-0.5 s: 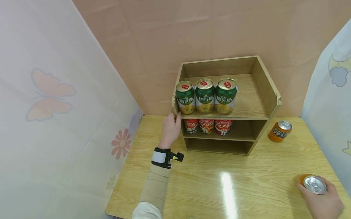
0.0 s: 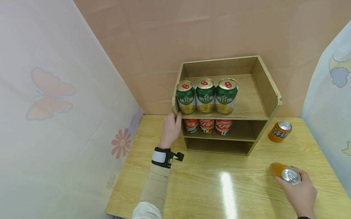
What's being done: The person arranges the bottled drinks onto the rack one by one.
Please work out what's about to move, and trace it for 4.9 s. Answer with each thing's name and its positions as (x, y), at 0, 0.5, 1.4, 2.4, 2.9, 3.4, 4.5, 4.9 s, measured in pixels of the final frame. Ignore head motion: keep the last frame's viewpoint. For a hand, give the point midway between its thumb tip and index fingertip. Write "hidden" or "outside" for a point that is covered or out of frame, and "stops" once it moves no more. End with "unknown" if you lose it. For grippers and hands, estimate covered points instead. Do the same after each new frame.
orange Fanta can: (284, 173) (257, 166) (215, 151) (200, 143) (197, 143) stops
right hand: (291, 174) (264, 170) (223, 153) (204, 148) (201, 145) (200, 142) stops

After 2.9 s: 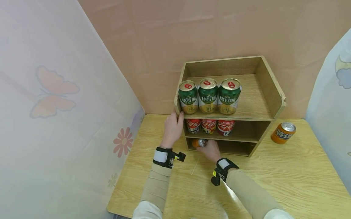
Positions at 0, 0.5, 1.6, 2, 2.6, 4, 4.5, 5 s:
right hand: (203, 146) (201, 142) (202, 139) (201, 142) (213, 148) (303, 128) (298, 117) (289, 123)

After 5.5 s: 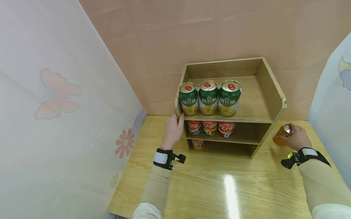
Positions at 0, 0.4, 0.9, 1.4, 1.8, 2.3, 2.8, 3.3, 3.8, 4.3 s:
orange Fanta can: (283, 135) (280, 138) (276, 143) (275, 146) (275, 152) (279, 159) (274, 168) (262, 168) (246, 165) (230, 157)
right hand: (291, 132) (290, 134) (283, 138) (283, 145) (284, 152) (290, 162) (282, 171) (268, 173) (253, 169) (237, 160)

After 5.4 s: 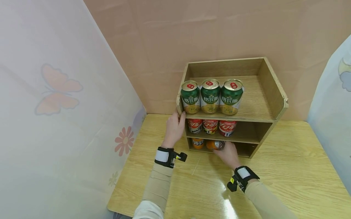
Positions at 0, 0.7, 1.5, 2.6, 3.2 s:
right hand: (220, 146) (216, 140) unknown

